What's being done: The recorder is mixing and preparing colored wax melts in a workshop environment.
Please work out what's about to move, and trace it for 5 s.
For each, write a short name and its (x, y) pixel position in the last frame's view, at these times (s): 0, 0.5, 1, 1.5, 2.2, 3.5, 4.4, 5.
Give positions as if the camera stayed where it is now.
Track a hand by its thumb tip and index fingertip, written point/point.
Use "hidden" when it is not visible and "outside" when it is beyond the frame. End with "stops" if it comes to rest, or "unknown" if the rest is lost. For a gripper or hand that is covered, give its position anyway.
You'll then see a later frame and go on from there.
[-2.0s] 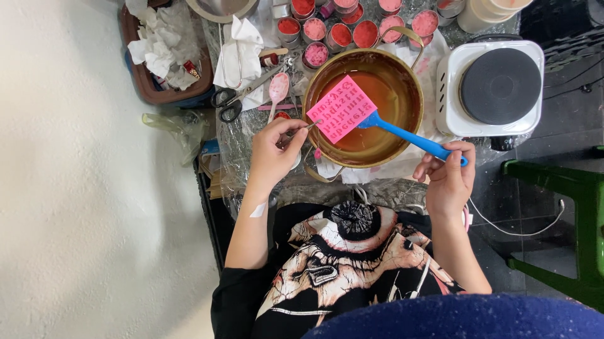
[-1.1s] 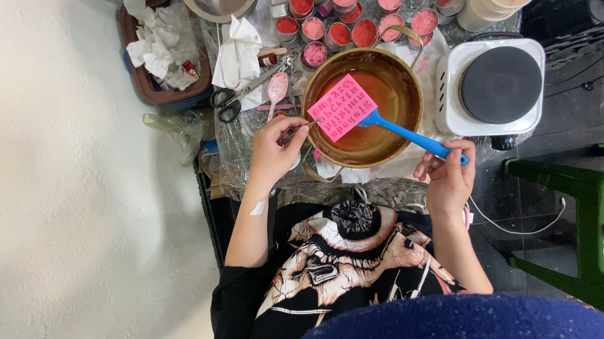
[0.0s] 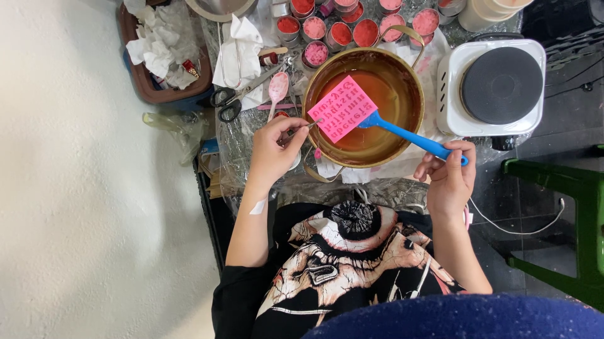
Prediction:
pink silicone alphabet mold: (343, 109) (338, 111) (287, 136) (261, 156) (258, 156) (251, 155) stops
blue silicone spatula: (408, 136) (405, 137) (368, 146) (349, 155) (401, 134) (405, 124) (412, 124) (402, 141)
metal tweezers: (302, 129) (297, 133) (259, 157) (244, 176) (241, 176) (241, 170) (305, 140) (321, 127)
thin needle tool with pink end: (318, 149) (318, 149) (318, 149) (318, 149) (318, 149) (318, 149) (318, 149) (336, 150)
left hand: (306, 130)/(305, 124) (301, 132)/(300, 127) (263, 158)/(263, 153) (250, 173)/(251, 169) (248, 174)/(248, 170) (240, 174)/(243, 161) (299, 145)/(299, 132) (315, 135)/(316, 121)
right hand: (459, 151)/(449, 148) (456, 151)/(447, 150) (414, 152)/(406, 149) (391, 157)/(386, 153) (471, 138)/(456, 143) (466, 134)/(454, 138) (463, 145)/(456, 144) (460, 150)/(449, 149)

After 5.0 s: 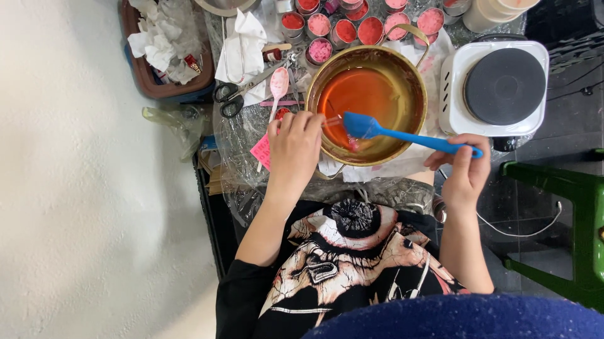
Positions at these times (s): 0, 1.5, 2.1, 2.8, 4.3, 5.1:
blue silicone spatula: (408, 137) (376, 132) (376, 130) (376, 130) (390, 125) (393, 122)
metal tweezers: (327, 122) (311, 141) (310, 141) (311, 138) (230, 138) (229, 144)
thin needle tool with pink end: (350, 140) (318, 126) (317, 125) (314, 123) (240, 127) (245, 135)
left hand: (320, 130)/(321, 116) (323, 146)/(307, 136) (320, 143)/(308, 135) (315, 135)/(305, 131) (242, 139)/(233, 129) (236, 144)/(227, 134)
right hand: (467, 146)/(455, 145) (432, 138)/(421, 135) (432, 137)/(421, 135) (431, 138)/(421, 135) (435, 136)/(441, 124) (432, 139)/(442, 138)

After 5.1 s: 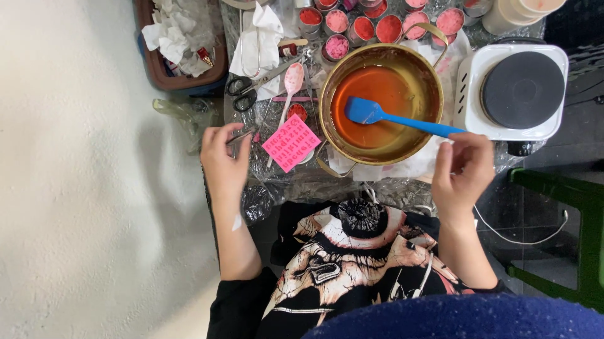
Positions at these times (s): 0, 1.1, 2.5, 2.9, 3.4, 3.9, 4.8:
metal tweezers: (241, 136) (411, 129) (400, 131) (405, 131) (401, 135) (390, 141) (409, 143)
long white plastic spoon: (285, 108) (285, 108) (266, 107) (285, 103) (334, 106) (342, 112) (421, 106)
left hand: (248, 136)/(240, 126) (271, 158)/(262, 153) (247, 137)/(244, 129) (260, 147)/(260, 139) (305, 145)/(305, 137) (312, 150)/(312, 143) (401, 156)/(389, 131)
right hand: (445, 141)/(455, 139) (432, 120)/(420, 119) (386, 129)/(398, 129) (389, 128)/(395, 122) (382, 133)/(391, 129) (367, 140)/(373, 120) (452, 126)/(431, 122)

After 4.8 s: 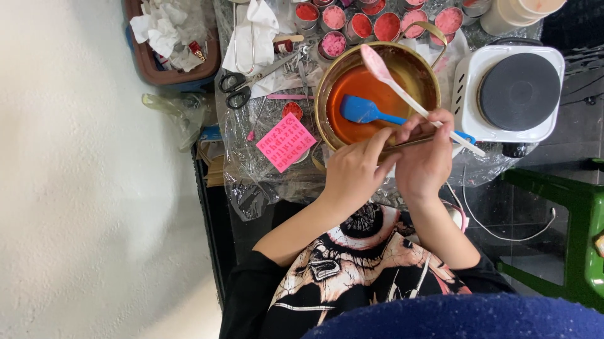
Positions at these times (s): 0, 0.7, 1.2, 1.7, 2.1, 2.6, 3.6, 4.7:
metal tweezers: (408, 143) (266, 133) (245, 132) stops
long white plastic spoon: (419, 106) (422, 84) (411, 81) (394, 100) (361, 124) (355, 128) (361, 127) (353, 135)
left hand: (400, 156)/(388, 132) (272, 143)/(265, 136) (247, 144)/(239, 137) (242, 144)/(236, 138) stops
right hand: (450, 127)/(429, 122) (442, 82)/(446, 81) (438, 76)/(448, 76) (423, 97)/(431, 96) (383, 121)/(390, 114) (373, 127)/(381, 121) (379, 126)/(389, 121) (370, 136)/(380, 129)

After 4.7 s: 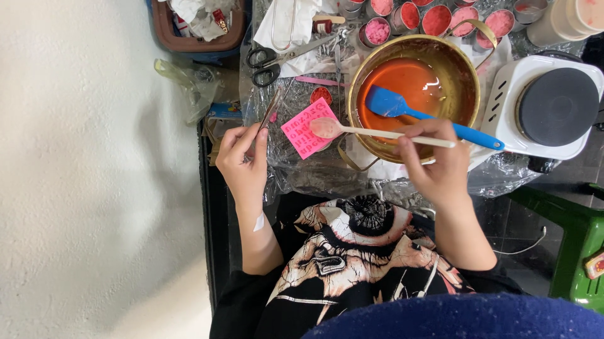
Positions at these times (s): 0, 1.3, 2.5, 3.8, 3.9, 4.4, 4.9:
metal tweezers: (268, 113) (263, 116) (253, 124) (265, 144) (267, 145) (269, 148) (262, 137)
long white plastic spoon: (381, 134) (413, 122) (416, 127) (363, 135) (366, 135) (372, 134) (453, 132)
left hand: (265, 130)/(258, 123) (260, 131)/(253, 123) (246, 139)/(241, 129) (256, 153)/(252, 144) (258, 155)/(254, 145) (261, 157)/(260, 146) (253, 150)/(248, 140)
right hand: (403, 137)/(415, 132) (441, 126)/(451, 126) (451, 127)/(459, 121) (383, 136)/(394, 130) (386, 136)/(397, 129) (392, 136)/(403, 130) (487, 133)/(499, 137)

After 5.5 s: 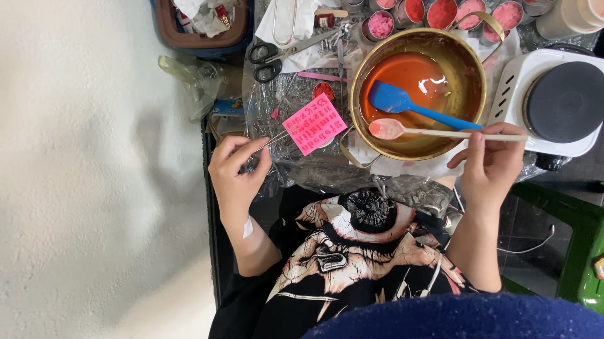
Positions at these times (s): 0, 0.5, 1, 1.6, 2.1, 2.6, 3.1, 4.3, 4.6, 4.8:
metal tweezers: (270, 141) (271, 142) (271, 142) (271, 143) (278, 150) (271, 143) (272, 143) (276, 141) stops
long white plastic spoon: (446, 134) (413, 125) (383, 128) (395, 123) (391, 122) (376, 134) (386, 132) (452, 128) (433, 122) (416, 122)
right hand: (479, 132)/(488, 134) (446, 122)/(457, 119) (406, 127)/(418, 121) (422, 122)/(433, 120) (418, 122)/(430, 119) (398, 136)/(410, 130) (409, 135)/(423, 130) (483, 127)/(492, 131) (467, 121)/(475, 122) (445, 121)/(457, 120)

